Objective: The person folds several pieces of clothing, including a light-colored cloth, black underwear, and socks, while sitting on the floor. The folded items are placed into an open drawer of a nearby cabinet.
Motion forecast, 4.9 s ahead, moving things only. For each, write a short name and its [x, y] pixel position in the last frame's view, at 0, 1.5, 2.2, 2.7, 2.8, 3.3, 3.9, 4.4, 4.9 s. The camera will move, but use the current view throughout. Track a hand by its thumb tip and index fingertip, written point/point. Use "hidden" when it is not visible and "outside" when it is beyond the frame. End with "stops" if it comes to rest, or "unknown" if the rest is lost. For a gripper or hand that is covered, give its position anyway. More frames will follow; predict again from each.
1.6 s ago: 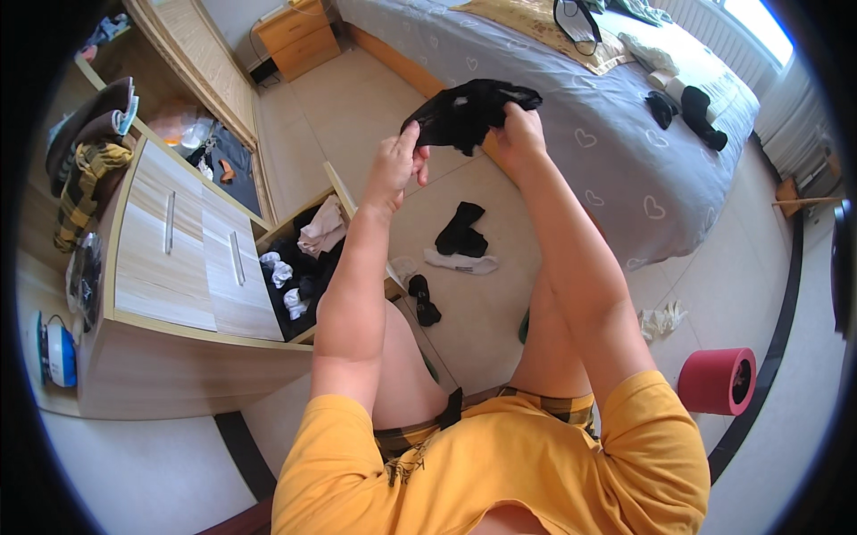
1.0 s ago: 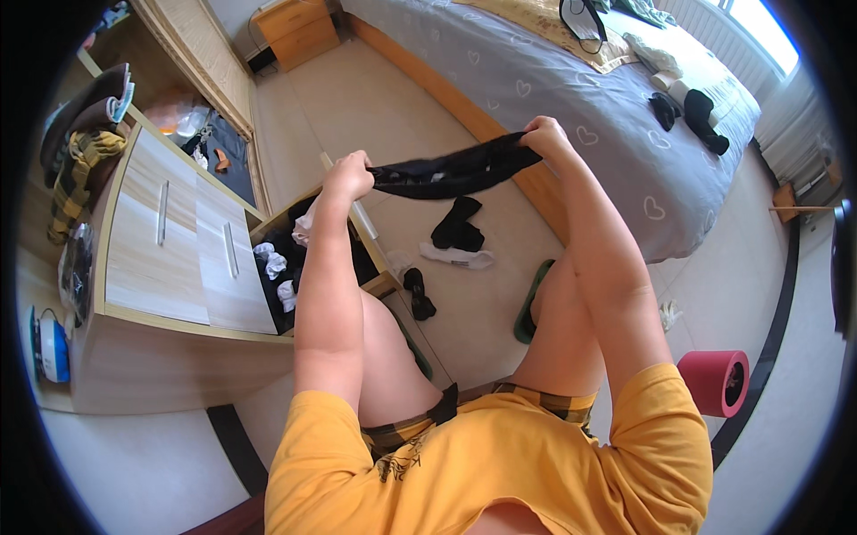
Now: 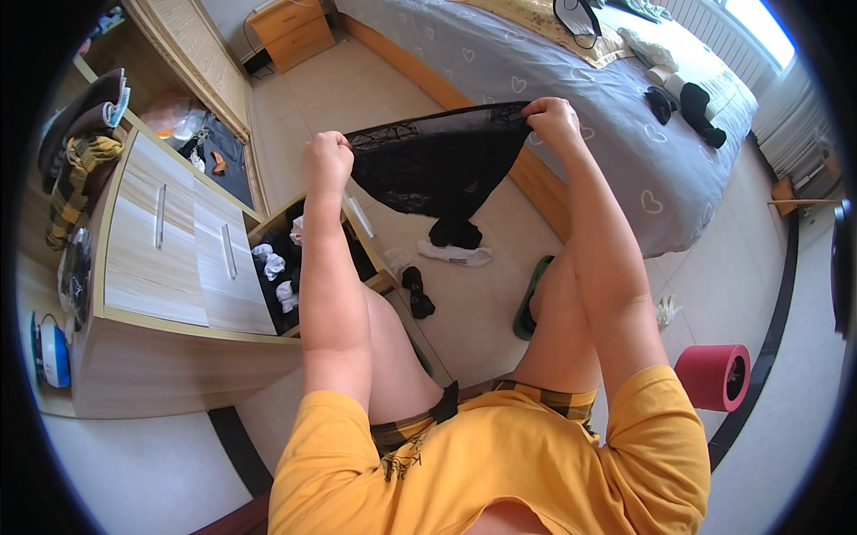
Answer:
black lace underwear: [439, 160] [436, 159] [431, 185] [463, 185] [468, 187] [467, 165] [451, 176] [463, 152] [454, 155]
left hand: [340, 150]/[349, 148] [328, 131]/[328, 128] [311, 129]/[319, 126] [453, 153]/[443, 113] [453, 145]/[436, 106] [420, 167]/[428, 152] [401, 112]/[414, 115] [411, 105]/[412, 90] [409, 120]/[396, 102]
right hand: [532, 121]/[526, 115] [523, 114]/[519, 106] [530, 160]/[513, 161] [469, 139]/[451, 117] [468, 140]/[448, 123] [499, 110]/[488, 102] [490, 119]/[487, 106] [480, 104]/[477, 109] [484, 123]/[482, 99]

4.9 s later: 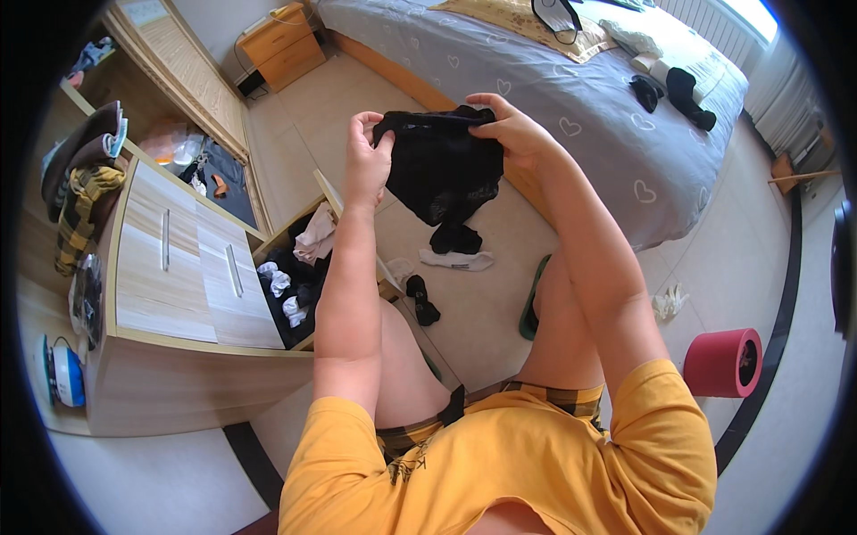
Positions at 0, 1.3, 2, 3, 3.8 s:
black lace underwear: [442, 163] [441, 159] [438, 152] [447, 129] [389, 162]
left hand: [395, 133]/[381, 117] [408, 160]/[406, 135] [383, 125]/[385, 125] [391, 148]/[394, 134] [353, 158]/[365, 164]
right hand: [468, 129]/[466, 105] [469, 131]/[465, 120] [474, 110]/[471, 110] [499, 89]/[491, 87] [384, 148]/[386, 146]

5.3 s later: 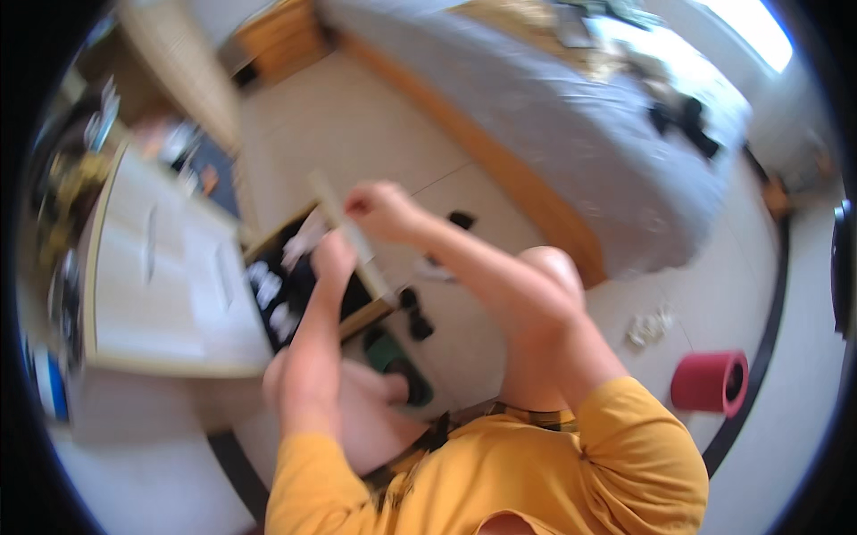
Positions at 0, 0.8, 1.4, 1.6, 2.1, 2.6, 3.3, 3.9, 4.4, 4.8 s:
black patterned sheer sock: [662, 116] [662, 116] [502, 189] [433, 210] [361, 200] [384, 162] [418, 157] [431, 136] [435, 163] [406, 180]
black patterned sheer sock: [415, 314] [415, 314] [415, 314] [415, 314] [411, 305] [413, 105] [406, 115] [486, 164] [475, 172] [483, 170]
left hand: [351, 239]/[345, 241] [552, 177]/[553, 165] [520, 165]/[520, 138] [442, 154]/[441, 156] [348, 165]/[353, 162] [371, 134]/[371, 120] [388, 122]/[396, 112] [411, 131]/[413, 124] [417, 123]/[419, 124] [397, 143]/[409, 141]
right hand: [352, 215]/[349, 209] [643, 133]/[652, 124] [525, 150]/[520, 139] [478, 137]/[476, 133] [409, 321]/[410, 315] [430, 130]/[420, 99] [466, 199]/[427, 173] [499, 114]/[489, 116] [481, 124]/[469, 127] [474, 123]/[474, 130]

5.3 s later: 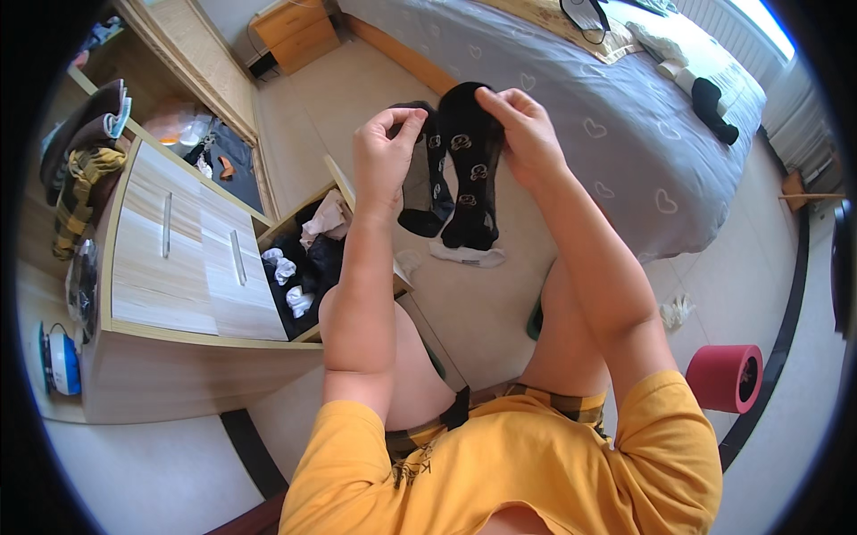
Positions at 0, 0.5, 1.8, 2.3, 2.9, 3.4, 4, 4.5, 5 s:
black patterned sheer sock: [422, 174] [441, 152] [379, 151] [389, 139] [466, 135] [470, 149] [432, 129] [413, 113] [421, 112]
black patterned sheer sock: [471, 167] [452, 148] [381, 148] [384, 136] [474, 130] [483, 145] [430, 127] [414, 109] [424, 108]
left hand: [420, 114]/[422, 112] [437, 114]/[442, 116] [318, 109]/[330, 116] [340, 122]/[302, 108] [421, 138]/[421, 104] [455, 143]/[455, 130] [418, 120]/[421, 120] [393, 111]/[394, 99] [409, 113]/[396, 106]
right hand: [484, 92]/[489, 103] [465, 96]/[445, 102] [425, 165]/[423, 154] [450, 145]/[441, 136] [485, 119]/[472, 93] [489, 132]/[473, 100] [448, 162]/[442, 129] [471, 111]/[466, 111] [458, 118]/[458, 116]

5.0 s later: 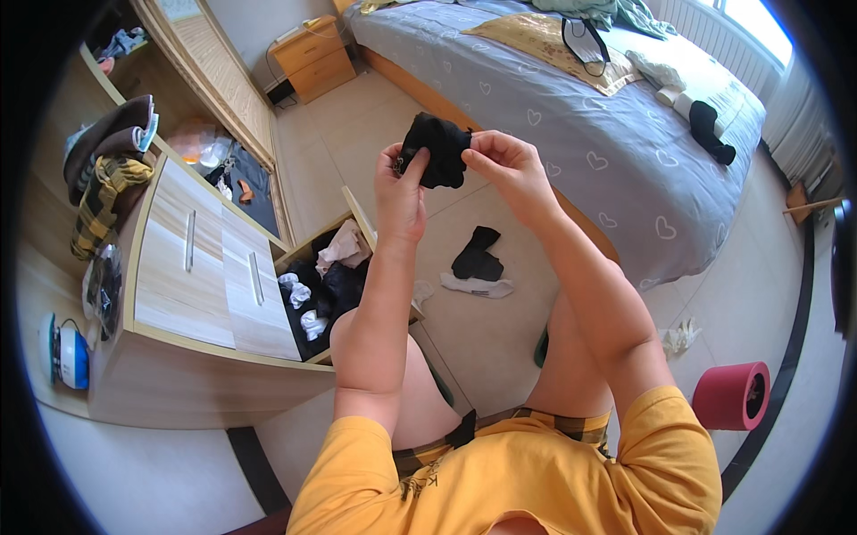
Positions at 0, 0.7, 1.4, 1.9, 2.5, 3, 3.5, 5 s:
black patterned sheer sock: [434, 150] [437, 158] [444, 174] [424, 166] [340, 194] hidden hidden hidden
black patterned sheer sock: [437, 148] [439, 157] [447, 174] [425, 164] [341, 193] hidden hidden hidden
long black sock: [707, 132] [707, 132] [707, 132] [707, 132] [707, 132] [707, 132] [707, 132] [388, 214]
left hand: [423, 150]/[410, 144] [425, 151]/[414, 145] [443, 165]/[437, 159] [417, 169]/[412, 146] [333, 199]/[327, 196] [354, 252]/[349, 250] [493, 195]/[492, 177] [381, 196]/[380, 192]
right hand: [467, 156]/[467, 153] [471, 163]/[469, 151] [460, 193]/[452, 145] [433, 185]/[437, 148] [356, 208]/[363, 188] [390, 204]/[393, 191] [569, 140]/[572, 134] [473, 272]/[474, 265]

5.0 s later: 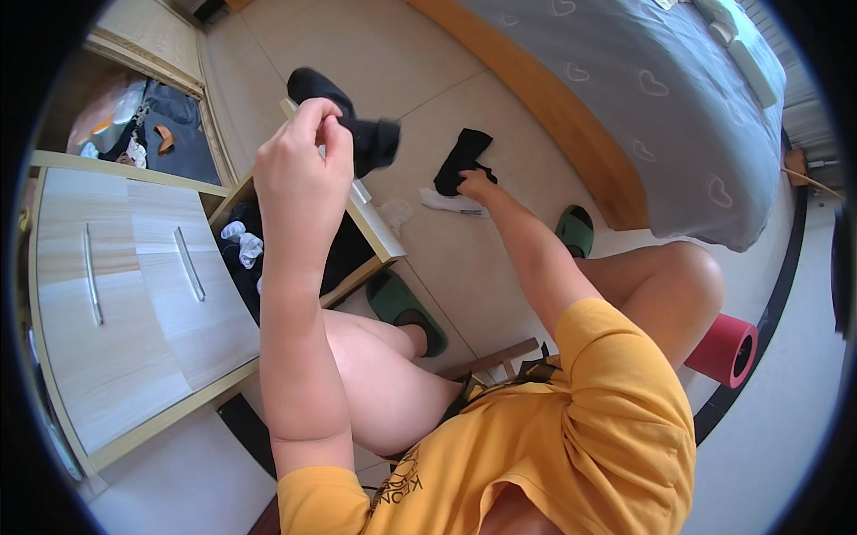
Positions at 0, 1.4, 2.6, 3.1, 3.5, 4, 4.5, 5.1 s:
long black sock: [351, 127] [414, 93] [335, 118] [451, 112] [448, 68] [475, 31] [484, 73] [468, 122]
short black sock: [469, 171] [520, 96] [538, 75] [502, 273] stops
plain black sock: [463, 152] [418, 224] [370, 213] [538, 215] [491, 156] [504, 110] [489, 187] [461, 231]
left hand: [336, 116]/[335, 107] [435, 66]/[442, 43] [314, 70]/[354, 44] [505, 141]/[535, 94] [446, 84]/[446, 64] [443, 48]/[419, 61] [420, 47]/[462, 68] [481, 112]/[474, 88]
right hand: [460, 179]/[460, 169] [526, 49]/[525, 60] [617, 61]/[606, 59] [600, 79]/[520, 112] [583, 12]/[586, 21] [661, 36]/[650, 27] [572, 64]/[557, 55] [503, 50]/[485, 44]

